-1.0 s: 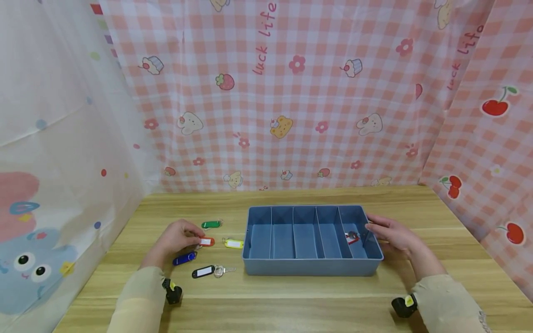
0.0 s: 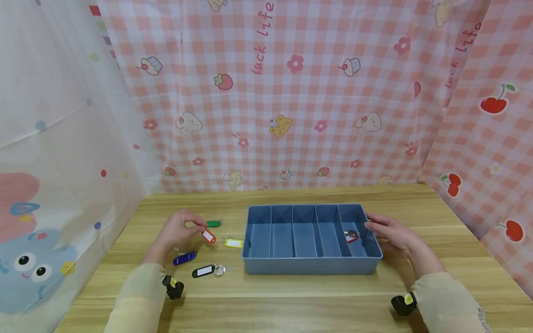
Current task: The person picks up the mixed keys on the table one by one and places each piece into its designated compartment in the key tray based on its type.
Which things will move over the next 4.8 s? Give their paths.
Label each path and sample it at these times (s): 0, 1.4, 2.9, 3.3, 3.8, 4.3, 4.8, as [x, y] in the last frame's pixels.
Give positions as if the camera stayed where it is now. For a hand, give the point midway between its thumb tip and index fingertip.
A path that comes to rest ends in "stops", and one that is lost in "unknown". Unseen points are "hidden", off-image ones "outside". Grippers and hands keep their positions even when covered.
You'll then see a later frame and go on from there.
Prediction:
key with red tag: [208, 236] [215, 222] [243, 217] [253, 217] [265, 220] [277, 222] [292, 226]
left hand: [207, 225] [215, 211] [243, 205] [252, 205] [264, 206] [277, 209] [291, 214]

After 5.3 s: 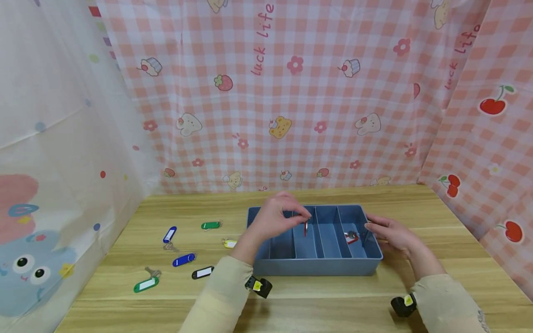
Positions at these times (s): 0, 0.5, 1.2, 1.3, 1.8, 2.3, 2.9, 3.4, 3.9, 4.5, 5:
key with red tag: [306, 228] [324, 232] [346, 237] [350, 238] [359, 240] [361, 240] [359, 240] [358, 240] [356, 255] stops
left hand: [305, 215] [324, 220] [347, 222] [350, 223] [359, 226] [361, 226] [360, 226] [359, 226] [358, 222] [360, 222] [355, 221]

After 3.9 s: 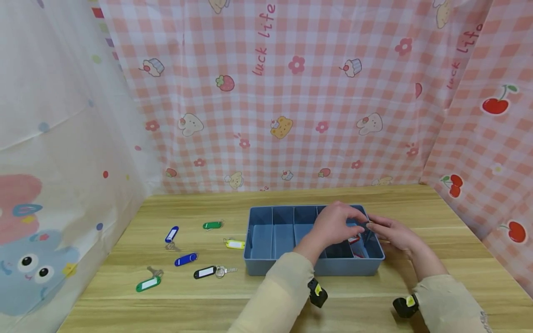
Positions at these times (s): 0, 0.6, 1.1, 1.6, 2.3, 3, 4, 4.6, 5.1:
left hand: [360, 223] [361, 222] [356, 221] [342, 218] [314, 217] [284, 214] [243, 218] [223, 224] [200, 233]

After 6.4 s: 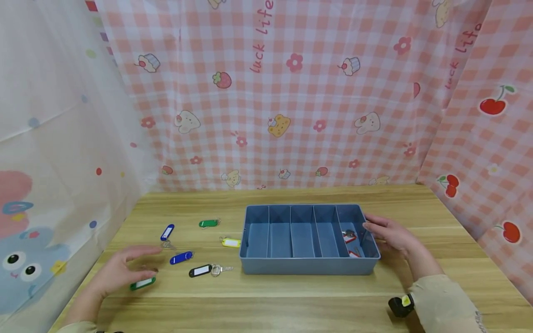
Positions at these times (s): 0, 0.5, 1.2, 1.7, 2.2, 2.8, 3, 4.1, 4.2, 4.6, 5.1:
key with green tag: [143, 282] [143, 282] [146, 280] [146, 281] [145, 280] [146, 275] [145, 274] [146, 262] [148, 261] [156, 252] [171, 244]
left hand: [164, 258] [160, 265] [159, 268] [159, 269] [159, 266] [158, 262] [158, 260] [157, 248] [158, 246] [164, 238] [179, 230]

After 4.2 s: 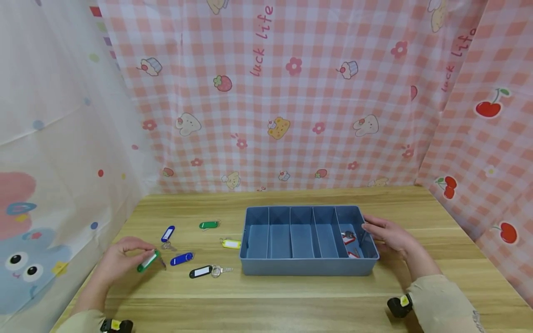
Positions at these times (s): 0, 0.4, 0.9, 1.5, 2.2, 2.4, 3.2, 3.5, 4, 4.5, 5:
key with green tag: [149, 261] [157, 252] [172, 243] [187, 234] [203, 224] [209, 222] [232, 217] [244, 216] [265, 215] [286, 212] [306, 212]
left hand: [158, 247] [164, 239] [179, 231] [194, 223] [209, 214] [214, 211] [238, 205] [249, 204] [269, 203] [289, 200] [309, 201]

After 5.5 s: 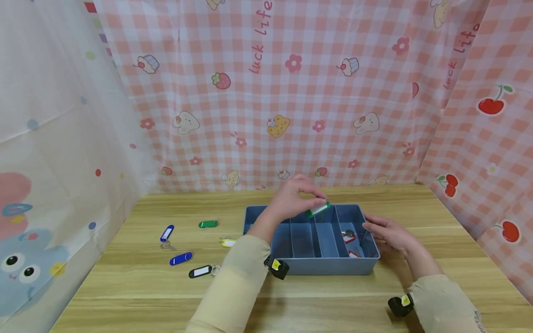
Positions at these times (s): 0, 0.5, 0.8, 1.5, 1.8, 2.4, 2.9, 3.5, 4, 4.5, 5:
key with green tag: [318, 209] [322, 207] [324, 208] [327, 212] [327, 213] [327, 215] [327, 236] stops

